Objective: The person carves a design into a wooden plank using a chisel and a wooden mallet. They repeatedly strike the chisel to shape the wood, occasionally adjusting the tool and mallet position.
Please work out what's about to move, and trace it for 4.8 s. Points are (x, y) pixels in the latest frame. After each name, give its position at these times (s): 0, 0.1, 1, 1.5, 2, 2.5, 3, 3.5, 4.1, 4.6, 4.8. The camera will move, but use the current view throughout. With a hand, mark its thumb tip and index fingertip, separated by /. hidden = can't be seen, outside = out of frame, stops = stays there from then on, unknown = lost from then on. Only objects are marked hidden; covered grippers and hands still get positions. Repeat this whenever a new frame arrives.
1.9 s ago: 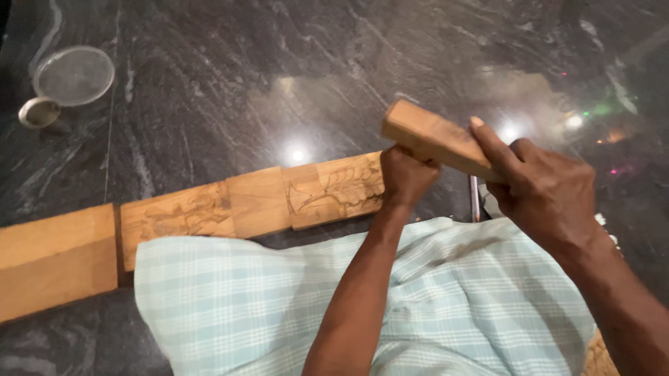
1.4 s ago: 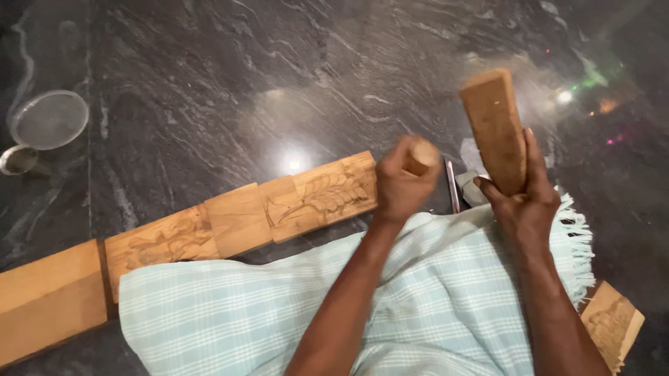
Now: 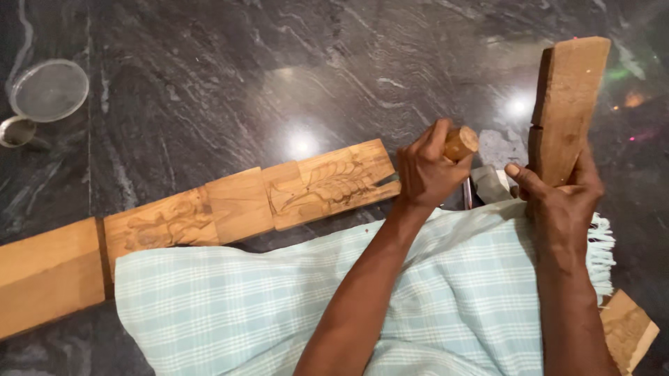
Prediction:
wooden-handled chisel: (434, 156) (432, 156) (422, 150) (417, 149) (427, 153) (425, 153) (422, 150) (414, 155) (407, 152) (404, 153) (399, 154)
wooden block mallet: (565, 120) (563, 121) (560, 117) (560, 115) (555, 115) (555, 115) (553, 111) (472, 126) (464, 122) (483, 100) (468, 105)
left hand: (470, 144)/(455, 129) (467, 142)/(451, 130) (459, 136)/(442, 126) (451, 128)/(437, 121) (462, 136)/(446, 128) (463, 133)/(445, 131) (458, 134)/(440, 129) (448, 133)/(436, 129) (437, 133)/(423, 122) (434, 132)/(419, 124) (428, 134)/(414, 126)
right hand: (510, 167)/(546, 136) (507, 166)/(543, 134) (508, 167)/(544, 136) (509, 166)/(547, 133) (505, 169)/(545, 131) (504, 168)/(543, 132) (501, 168)/(557, 122) (484, 169)/(508, 112) (485, 161)/(497, 106) (472, 155)/(508, 100) (472, 155)/(508, 90)

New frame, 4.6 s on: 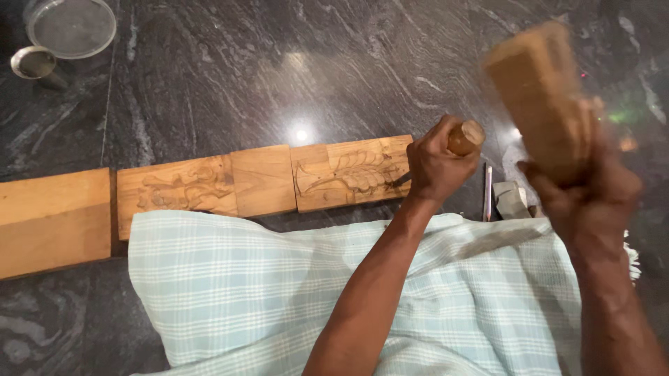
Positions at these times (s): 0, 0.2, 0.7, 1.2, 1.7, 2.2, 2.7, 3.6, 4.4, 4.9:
wooden-handled chisel: (443, 153) (437, 153) (424, 135) (468, 172) (462, 168) (461, 166) (455, 151) (446, 153) (438, 151) (389, 105)
wooden block mallet: (544, 110) (530, 111) (584, 140) (601, 139) (598, 137) (595, 137) (575, 127) (563, 107) (518, 114) (561, 128)
left hand: (476, 137)/(465, 126) (469, 139)/(458, 128) (457, 124)/(450, 105) (505, 170)/(496, 155) (503, 165)/(487, 155) (500, 161)/(485, 151) (490, 143)/(480, 127) (481, 142)/(470, 129) (473, 141)/(463, 125) (414, 80)/(399, 62)
right hand: (518, 163)/(572, 112) (521, 161)/(578, 101) (536, 190)/(587, 154) (542, 178)/(574, 160) (542, 178)/(574, 158) (540, 180)/(573, 156) (534, 180)/(608, 127) (519, 168)/(586, 117) (510, 166)/(560, 110) (521, 179)/(576, 136)

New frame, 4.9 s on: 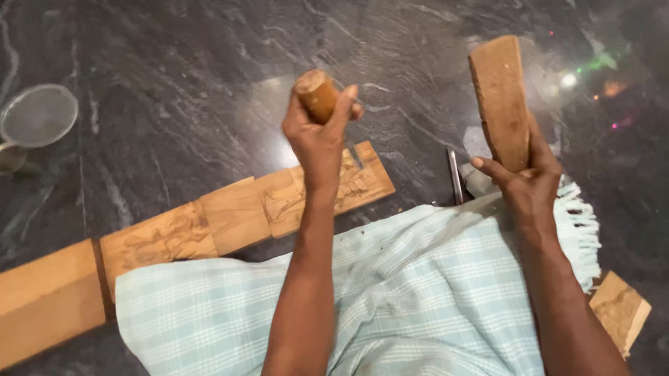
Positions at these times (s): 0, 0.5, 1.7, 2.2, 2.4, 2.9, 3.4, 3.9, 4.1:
wooden-handled chisel: (329, 115) (335, 145) (338, 147) (369, 153) (369, 148) (375, 146) (365, 149) (324, 141) (341, 146)
wooden block mallet: (503, 108) (503, 111) (490, 116) (441, 123) (426, 113) (427, 88) (422, 110) (466, 111) (467, 110)
left hand: (347, 88)/(329, 74) (348, 117)/(343, 119) (351, 117)/(347, 120) (392, 141)/(384, 135) (394, 137)/(382, 127) (399, 133)/(388, 122) (391, 144)/(385, 140) (339, 106)/(334, 103) (357, 113)/(352, 116)
right hand: (475, 162)/(519, 113) (473, 166)/(520, 112) (465, 169)/(509, 120) (443, 173)/(491, 119) (438, 165)/(483, 105) (449, 147)/(484, 88) (426, 157)/(468, 102) (441, 165)/(486, 118) (443, 168)/(488, 120)

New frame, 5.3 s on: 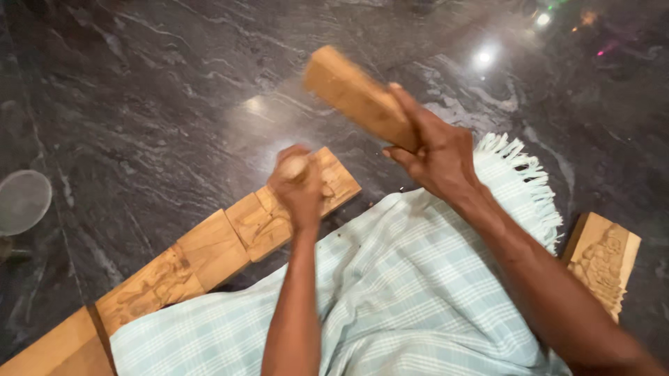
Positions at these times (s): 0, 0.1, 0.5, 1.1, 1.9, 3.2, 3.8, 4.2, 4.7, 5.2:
wooden-handled chisel: (301, 175) (269, 192) (388, 187) (397, 188) (389, 179) (386, 173) (370, 172) (387, 186) (383, 182) (382, 175)
wooden block mallet: (366, 101) (403, 92) (502, 81) (576, 165) (457, 194) (460, 180) (447, 176) (468, 172) (474, 168) (455, 180)
left hand: (312, 157)/(306, 151) (272, 166)/(269, 157) (412, 179)/(409, 165) (421, 175)/(420, 177) (415, 171)/(412, 158) (408, 164)/(411, 152) (385, 164)/(378, 141) (416, 173)/(410, 170) (412, 173)/(407, 167) (407, 162)/(403, 158)
right hand: (387, 155)/(395, 91) (397, 148)/(425, 87) (455, 142)/(475, 126) (532, 206)/(546, 205) (447, 232)/(478, 182) (447, 212)/(466, 171) (441, 216)/(472, 168) (454, 206)/(477, 163) (455, 207)/(479, 163) (447, 211)/(467, 170)

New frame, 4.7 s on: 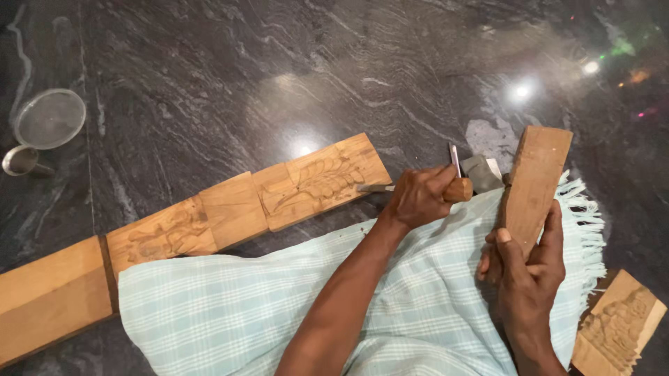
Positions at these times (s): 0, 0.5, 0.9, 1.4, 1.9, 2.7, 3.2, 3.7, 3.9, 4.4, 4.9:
wooden-handled chisel: (422, 189) (422, 181) (420, 184) (406, 216) (397, 222) (387, 222) (390, 221) (414, 204) (416, 196) (379, 206) (361, 184)
wooden block mallet: (531, 196) (502, 204) (501, 202) (507, 233) (494, 282) (468, 271) (490, 258) (542, 171) (571, 163) (620, 150) (539, 115)
left hand: (454, 187)/(451, 180) (451, 175)/(449, 170) (445, 187)/(454, 173) (434, 229)/(425, 225) (422, 241)/(412, 235) (401, 246)/(402, 241) (418, 252)/(421, 247) (433, 219)/(437, 216) (432, 207)/(437, 202) (406, 202)/(409, 193) (387, 175)/(392, 165)
right hand: (502, 231)/(536, 192) (488, 232)/(516, 197) (479, 235)/(513, 201) (482, 285)/(510, 248) (514, 259)/(515, 230) (491, 246)/(490, 221) (491, 236)/(510, 211) (510, 189)/(538, 180) (519, 181)/(547, 174) (560, 169)/(563, 182) (499, 146)/(534, 132)

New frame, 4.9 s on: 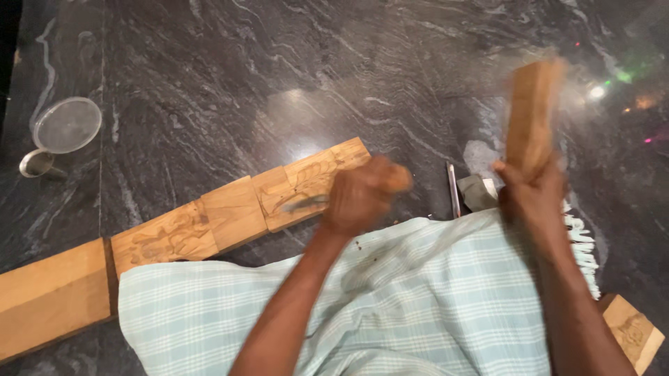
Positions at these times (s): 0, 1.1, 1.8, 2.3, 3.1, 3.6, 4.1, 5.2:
wooden-handled chisel: (358, 191) (265, 210) (274, 167) (330, 147) (332, 142) (333, 141) (333, 143) (330, 148)
wooden block mallet: (531, 125) (414, 166) (414, 153) (529, 130) (528, 127) (525, 127) (523, 126) (518, 127)
left hand: (383, 183)/(388, 173) (300, 215)/(303, 190) (304, 164)/(292, 138) (359, 115)/(346, 109) (352, 99)/(349, 109) (354, 102)/(351, 109) (355, 104)/(353, 112) (355, 116)/(352, 123)
right hand: (493, 156)/(527, 142) (333, 241)/(325, 204) (411, 196)/(422, 192) (492, 174)/(487, 163) (498, 165)/(499, 156) (497, 166)/(495, 160) (495, 166)/(495, 159) (490, 168)/(491, 158)

